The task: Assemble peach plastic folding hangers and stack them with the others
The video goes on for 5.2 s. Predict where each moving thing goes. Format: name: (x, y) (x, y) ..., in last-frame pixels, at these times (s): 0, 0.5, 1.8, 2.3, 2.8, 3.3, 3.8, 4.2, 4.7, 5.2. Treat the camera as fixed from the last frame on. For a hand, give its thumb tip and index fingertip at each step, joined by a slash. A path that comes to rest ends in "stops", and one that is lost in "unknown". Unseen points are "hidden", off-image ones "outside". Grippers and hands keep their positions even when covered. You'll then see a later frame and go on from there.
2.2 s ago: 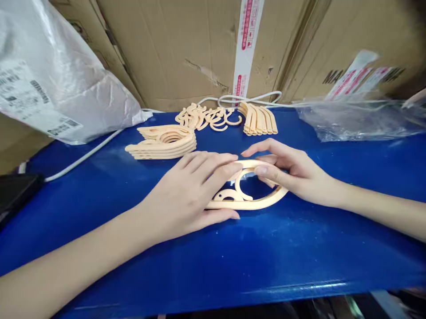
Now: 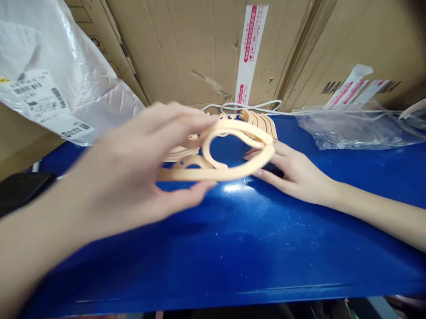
peach folded plastic hanger: (214, 155) (166, 143) (164, 139) stops
left hand: (212, 182)/(217, 127) (165, 157)/(168, 122) (160, 149)/(164, 123) (167, 150)/(169, 125) (157, 153)/(159, 117) (150, 152)/(153, 119) stops
right hand: (255, 174)/(247, 163) (251, 184)/(241, 170) stops

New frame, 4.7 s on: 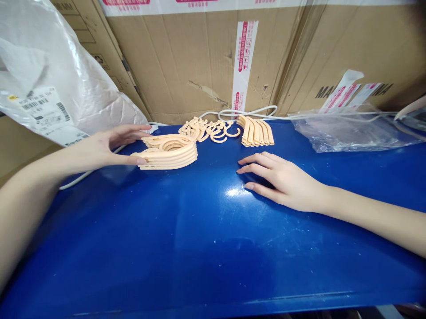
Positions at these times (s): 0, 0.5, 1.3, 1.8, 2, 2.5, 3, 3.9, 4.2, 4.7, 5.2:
left hand: (149, 160)/(152, 128) (149, 159)/(152, 128) (150, 159)/(151, 129) (145, 160)/(150, 130) (145, 161)/(150, 129) (150, 161)/(151, 131) (192, 165)/(189, 124) (232, 188)/(229, 164) (231, 187)/(229, 165) unknown
right hand: (247, 187)/(239, 176) (248, 187)/(238, 176) (248, 186)/(238, 176) (248, 186)/(239, 176) (248, 186)/(238, 176) (248, 187)/(239, 175) (248, 187)/(238, 176) (262, 147)/(258, 132) (261, 150)/(254, 135) (263, 145)/(260, 127) (273, 134)/(273, 124)

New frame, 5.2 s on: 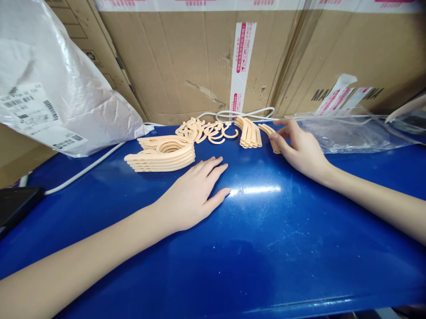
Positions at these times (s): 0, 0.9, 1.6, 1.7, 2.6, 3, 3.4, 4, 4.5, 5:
pair of long peach hanger arms: (272, 136) (271, 138) (247, 192) (246, 193) (243, 194) (243, 194) (245, 195) (246, 198) (247, 201) (248, 201)
right hand: (271, 136)/(271, 125) (271, 148)/(278, 116) (252, 199)/(243, 189) (253, 200)/(243, 191) (249, 202)/(241, 190) (248, 202)/(240, 190) (260, 189)/(240, 180) (251, 172)/(236, 160) (248, 173)/(236, 162) (246, 168)/(238, 155)

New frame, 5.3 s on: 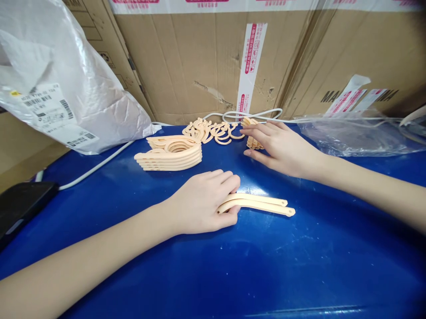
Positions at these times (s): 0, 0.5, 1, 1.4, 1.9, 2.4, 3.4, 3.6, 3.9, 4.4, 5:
peach plastic hanger hook: hidden hidden (229, 139) (229, 137) (234, 109) (240, 178) (247, 183) stops
pile of small peach hanger links: (200, 130) (200, 130) (200, 130) (200, 130) (200, 130) (200, 130) (200, 130) (205, 132) (211, 133) stops
right hand: (246, 152)/(240, 133) (229, 146)/(225, 139) (231, 146)/(228, 147) (236, 139)/(229, 140) (247, 99)/(235, 101) (259, 188)/(250, 186) (258, 129)/(258, 124) (252, 131)/(257, 125) (254, 134)/(257, 126) (253, 126)/(254, 120) (211, 133)/(222, 134)

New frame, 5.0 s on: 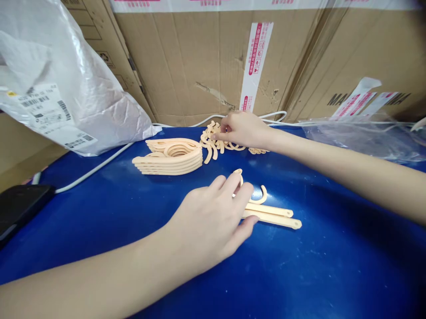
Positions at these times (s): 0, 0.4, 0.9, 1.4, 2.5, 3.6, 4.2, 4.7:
peach plastic hanger hook: (252, 192) (252, 192) (252, 192) (252, 192) (224, 185) stops
thin notched peach hanger link: hidden (218, 131) (253, 158) (260, 167) (257, 177) stops
thin notched peach hanger link: hidden hidden hidden hidden hidden (215, 124) (268, 152) (266, 162)
left hand: (254, 216)/(246, 201) (237, 215)/(229, 209) (242, 205)/(229, 199) (241, 209)/(242, 194) (241, 207)/(225, 188) (238, 205)/(225, 189) stops
right hand: (212, 137)/(224, 137) (217, 129)/(223, 136) (253, 154)/(261, 164) (260, 162)/(267, 170) (246, 148)/(250, 142) (209, 128)/(216, 131) (271, 153)/(271, 159) (268, 161)/(270, 169)

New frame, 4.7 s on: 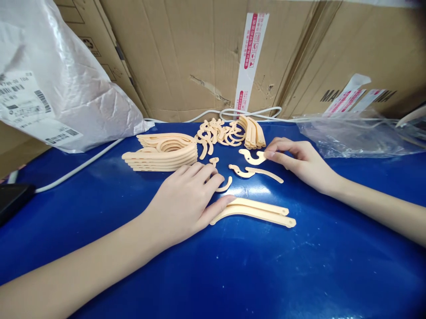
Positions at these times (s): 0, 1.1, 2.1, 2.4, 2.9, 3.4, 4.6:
peach plastic hanger hook: (221, 180) (222, 182) (223, 180) (217, 172) (247, 197) (259, 217) (249, 213)
thin notched peach hanger link: (253, 172) (258, 161) stops
thin notched peach hanger link: (262, 156) (255, 168) stops
left hand: (234, 197)/(222, 184) (234, 198)/(222, 186) (212, 184)/(217, 184) (217, 183)/(221, 181) (244, 217)/(243, 215) (249, 235)/(249, 234) (242, 245)/(247, 237)
right hand: (264, 155)/(266, 163) (262, 166)/(254, 162) (266, 179)/(254, 179) (266, 179)/(255, 180) (269, 193)/(252, 183) (265, 204)/(255, 194) (255, 204)/(244, 197)

